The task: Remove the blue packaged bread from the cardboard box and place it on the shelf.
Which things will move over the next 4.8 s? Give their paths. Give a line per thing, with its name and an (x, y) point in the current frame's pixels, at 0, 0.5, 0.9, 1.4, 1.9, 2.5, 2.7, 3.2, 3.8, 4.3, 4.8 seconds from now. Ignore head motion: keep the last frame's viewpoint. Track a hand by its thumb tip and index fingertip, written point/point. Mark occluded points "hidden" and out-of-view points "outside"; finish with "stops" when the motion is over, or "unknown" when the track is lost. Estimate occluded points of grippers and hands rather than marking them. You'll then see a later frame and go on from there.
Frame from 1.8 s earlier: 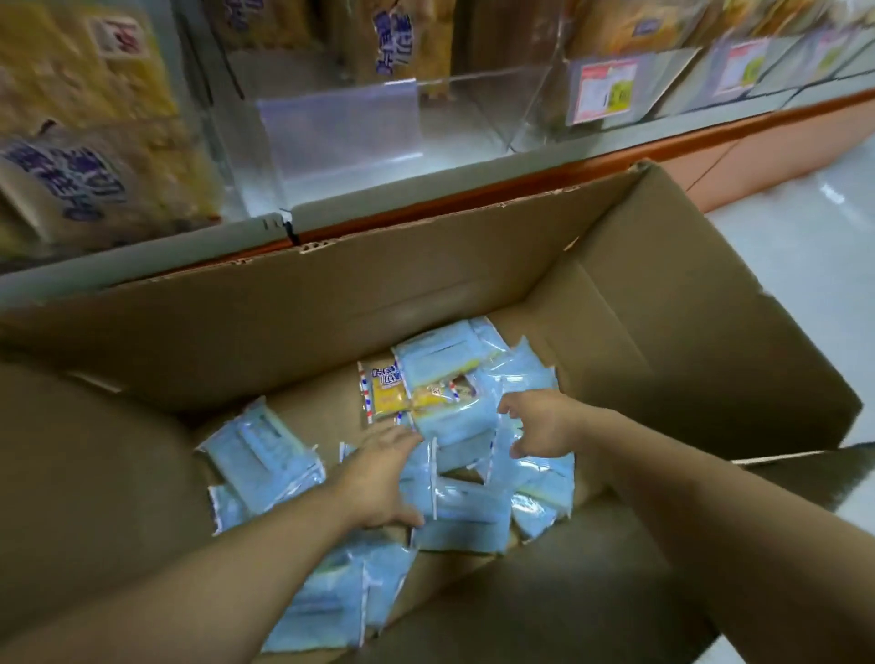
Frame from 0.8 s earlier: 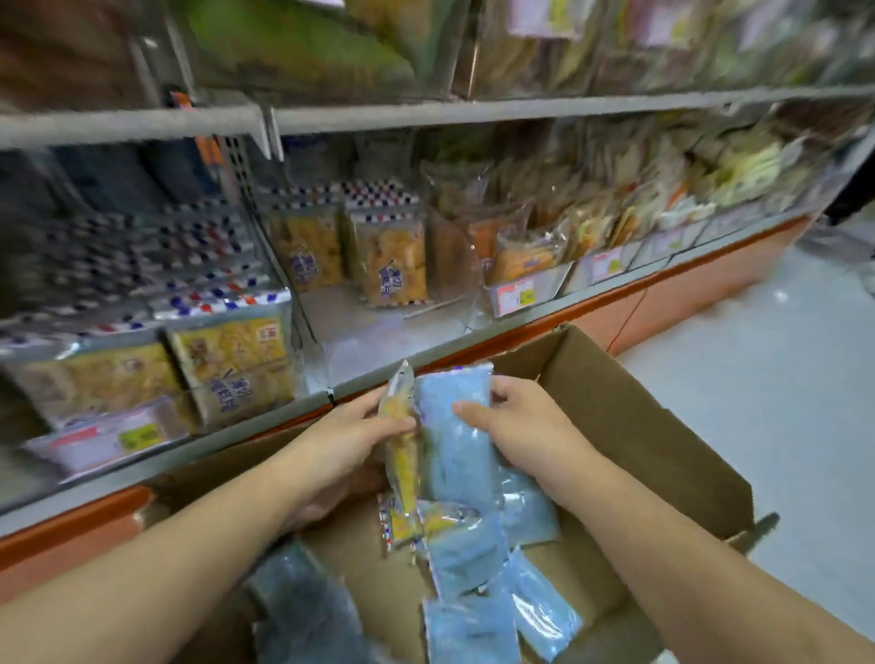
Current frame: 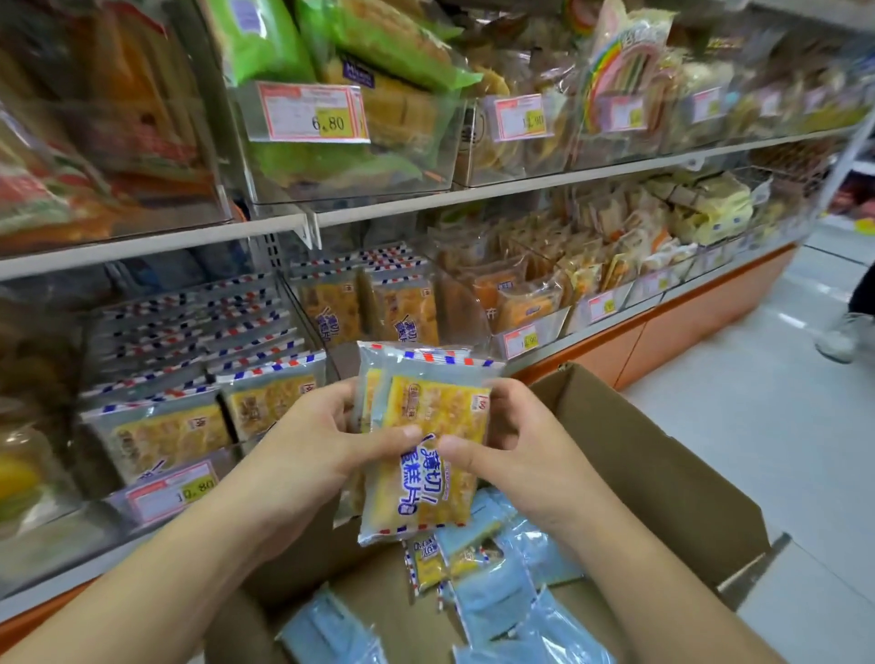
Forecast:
blue and yellow bread packet: (366, 424) (376, 438) (408, 493) (384, 453) (378, 440) (390, 291) hidden hidden hidden hidden hidden
blue and yellow bread packet: (428, 445) (496, 405) (479, 439) (459, 464) (426, 484) (400, 309) (373, 327) (346, 320) (345, 326) stops
left hand: (414, 438)/(417, 406) (379, 400)/(387, 399) (402, 517)/(413, 450) (401, 408)/(414, 447) (420, 474)/(411, 445) (379, 305)/(384, 266) (373, 313)/(371, 255) (344, 309)/(344, 279) (342, 319)/(350, 264) (347, 310)/(341, 281) (433, 338)/(424, 304)
right hand: (435, 443)/(460, 391) (497, 401)/(502, 371) (477, 436)/(483, 397) (463, 460)/(475, 435) (426, 476)/(442, 457) (467, 334)/(485, 296) (464, 326)/(480, 283) (457, 333)/(476, 286) (456, 333)/(473, 288) (456, 332)/(474, 289) (471, 366)/(479, 317)

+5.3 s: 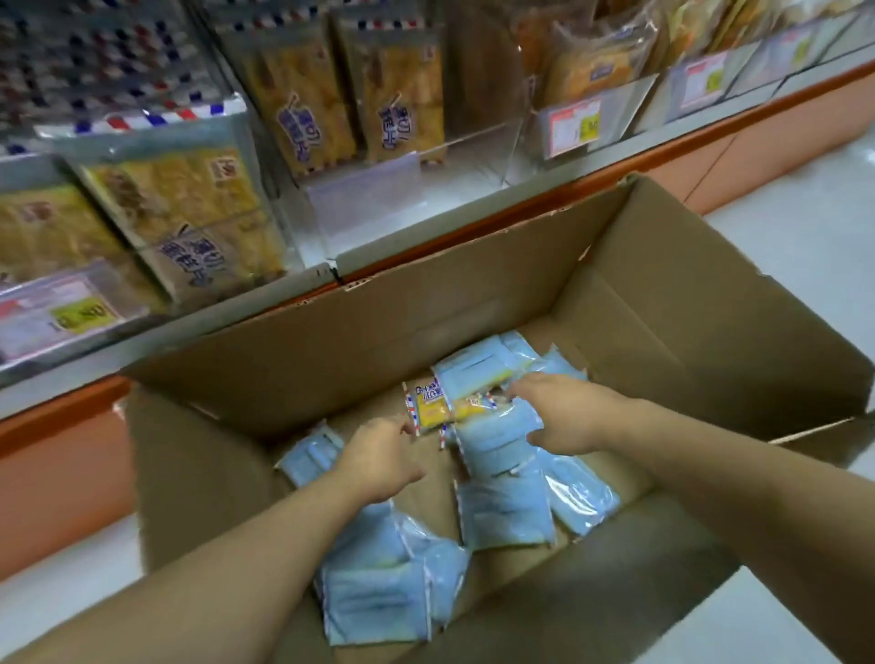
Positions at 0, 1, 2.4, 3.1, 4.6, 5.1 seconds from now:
blue and yellow bread packet: (314, 459) (369, 443) (392, 200) (286, 381) outside hidden
blue and yellow bread packet: (495, 435) (485, 412) (532, 216) (489, 335) (421, 56) (432, 104)
left hand: (427, 473)/(414, 434) (373, 416)/(381, 417) (407, 229)/(423, 184) (355, 197)/(405, 284) (387, 24)/outside (416, 59)/outside
right hand: (531, 433)/(510, 391) (492, 409)/(500, 393) (525, 229)/(563, 201) (540, 342)/(518, 278) (530, 47)/(560, 15) (502, 84)/(537, 7)

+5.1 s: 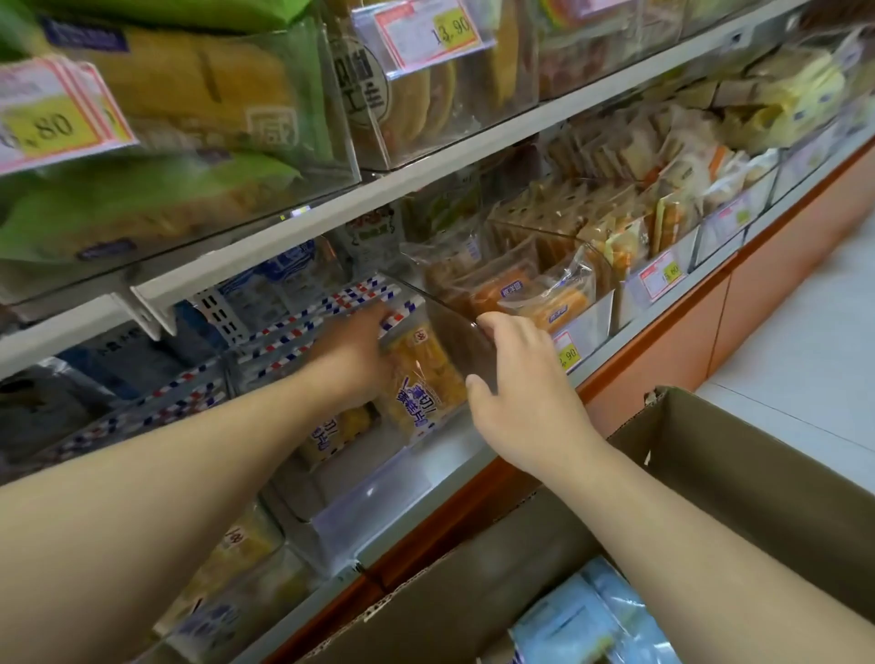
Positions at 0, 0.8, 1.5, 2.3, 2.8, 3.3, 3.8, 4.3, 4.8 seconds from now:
blue and yellow bread packet: outside outside outside outside outside outside (335, 640) (334, 642) outside
blue and yellow bread packet: (561, 626) (561, 626) (557, 638) outside (608, 585) (571, 657) (531, 551) (549, 647) outside
left hand: (397, 355)/(388, 302) (453, 419)/(438, 357) outside outside outside outside outside/(368, 608) (218, 603)/(294, 650) outside
right hand: (465, 370)/(476, 307) (516, 423)/(514, 359) outside/(545, 619) outside outside/(596, 637) outside (543, 590)/(508, 546) outside/(589, 598) outside/(405, 647)

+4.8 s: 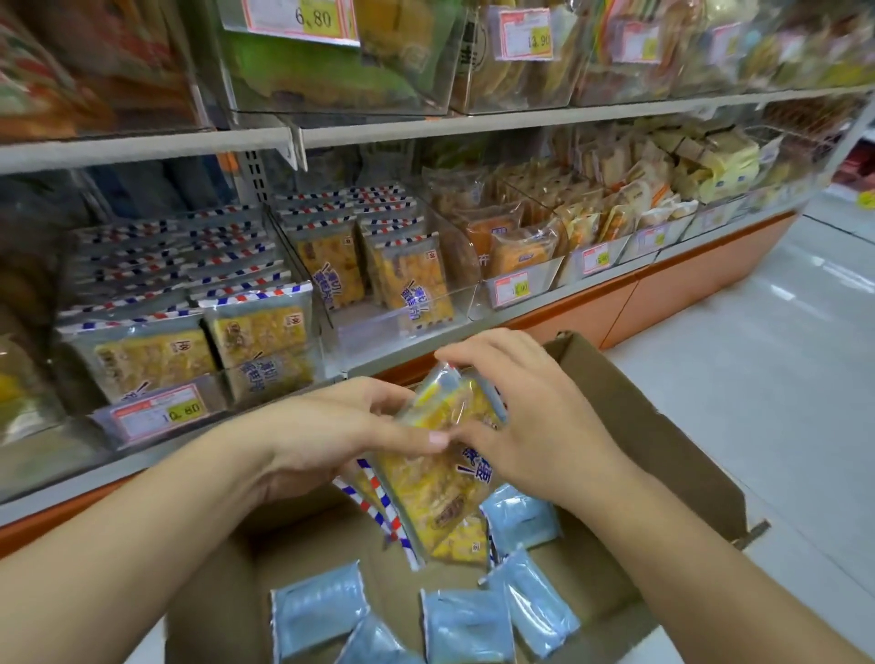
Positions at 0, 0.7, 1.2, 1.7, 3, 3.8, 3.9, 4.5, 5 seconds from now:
blue and yellow bread packet: (390, 486) (430, 409) (398, 245) hidden hidden hidden hidden hidden hidden
blue and yellow bread packet: (440, 465) (448, 381) (406, 248) (356, 279) (339, 279) stops
blue and yellow bread packet: (418, 509) (418, 509) (418, 509) (418, 509) (418, 509) (430, 512) (427, 519) (415, 459) (373, 424)
blue and yellow bread packet: (521, 518) (521, 518) (521, 518) (521, 518) (521, 518) (516, 524) (517, 531) (469, 397) (424, 392)
left hand: (445, 432)/(452, 431) (437, 434)/(418, 368) (386, 259)/(391, 218) (353, 260)/(354, 208) (450, 357)/(452, 329) (425, 534)/(413, 485) (425, 541)/(406, 498) (426, 445)/(399, 461) (351, 375)/(390, 392)
right hand: (446, 434)/(439, 354) (481, 376)/(483, 368) (439, 285)/(458, 271) (450, 270)/(469, 223) (491, 338)/(493, 319) (533, 532)/(517, 508) (538, 533)/(529, 528) (482, 430)/(485, 416) (460, 431)/(419, 373)

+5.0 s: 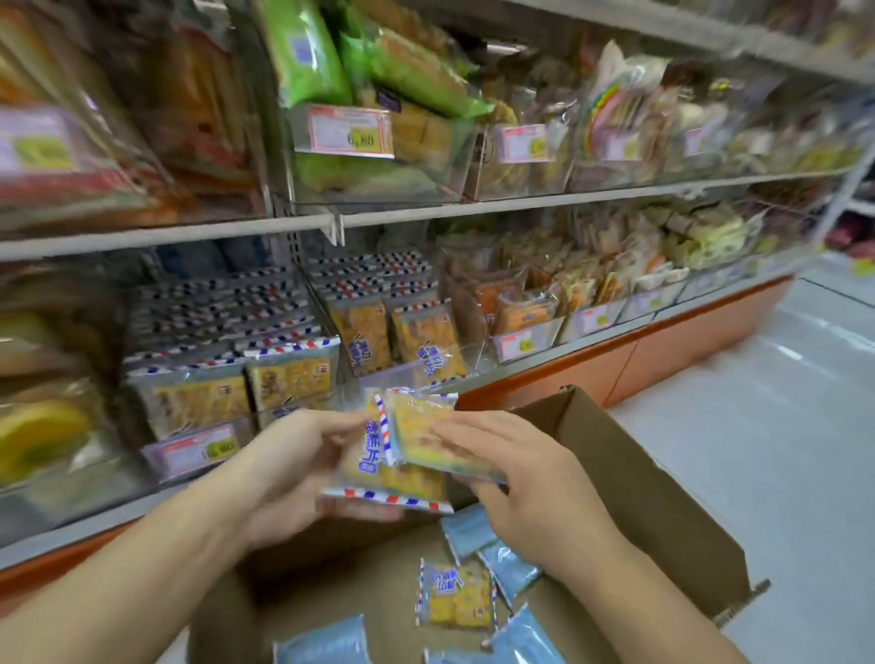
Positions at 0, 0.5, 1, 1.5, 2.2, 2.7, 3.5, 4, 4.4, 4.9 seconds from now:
blue and yellow bread packet: (390, 465) (413, 359) (398, 379) (400, 363) (438, 377) (385, 302) hidden hidden hidden hidden
blue and yellow bread packet: (437, 435) (443, 420) (483, 393) (422, 395) (450, 390) (392, 308) (372, 342) stops
blue and yellow bread packet: (457, 596) (457, 596) (457, 596) (457, 596) (457, 596) (457, 596) (457, 596) (457, 596) (462, 596) (414, 540)
blue and yellow bread packet: (469, 531) (469, 531) (469, 531) (469, 531) (469, 531) (469, 531) (469, 531) (469, 531) (472, 533) (481, 506)
left hand: (374, 420)/(407, 436) (413, 417)/(414, 384) (411, 368)/(407, 357) (412, 403)/(402, 367) (429, 418)/(433, 371) (375, 328)/(356, 276) (411, 386)/(416, 353) (445, 591)/(439, 553) (449, 615)/(432, 567) (412, 539)/(413, 541)
right hand: (467, 472)/(433, 419) (481, 421)/(490, 408) (494, 413)/(490, 413) (460, 426)/(489, 400) (446, 413)/(480, 329) (395, 313)/(401, 274) (445, 371)/(450, 342) (513, 554)/(497, 507) (474, 553)/(466, 514) (484, 492)/(479, 498)

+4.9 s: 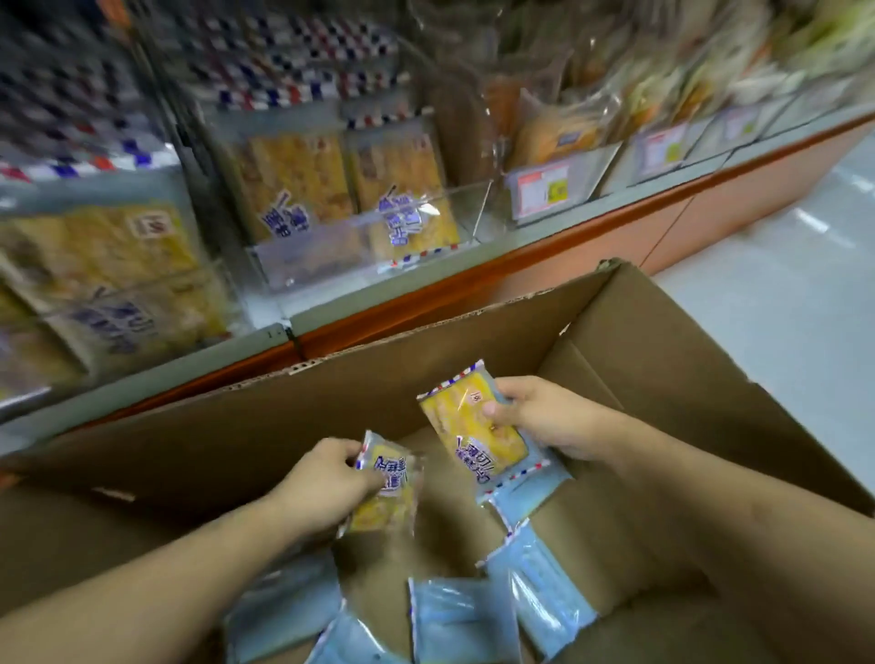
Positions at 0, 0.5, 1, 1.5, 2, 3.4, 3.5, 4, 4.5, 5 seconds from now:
blue and yellow bread packet: (383, 486) (326, 443) (323, 365) (374, 310) (333, 334) hidden hidden hidden hidden hidden
blue and yellow bread packet: (479, 427) (540, 405) (557, 380) (499, 327) (396, 355) (297, 189) (310, 200) (318, 214) (318, 214) hidden
left hand: (383, 477)/(384, 480) (307, 376)/(358, 377) (319, 435)/(363, 324) (442, 462)/(424, 295) (342, 382)/(320, 270) (193, 231)/(172, 67) (195, 235)/(179, 73) (260, 269)/(274, 124) (453, 587)/(452, 533) (454, 629)/(445, 603)
right hand: (483, 411)/(476, 418) (591, 324)/(545, 324) (572, 340)/(569, 322) (497, 283)/(470, 301) (423, 288)/(453, 245) (297, 176)/(265, 75) (308, 193)/(276, 118) (455, 248)/(465, 178) (551, 501)/(527, 464) (536, 489)/(509, 465)

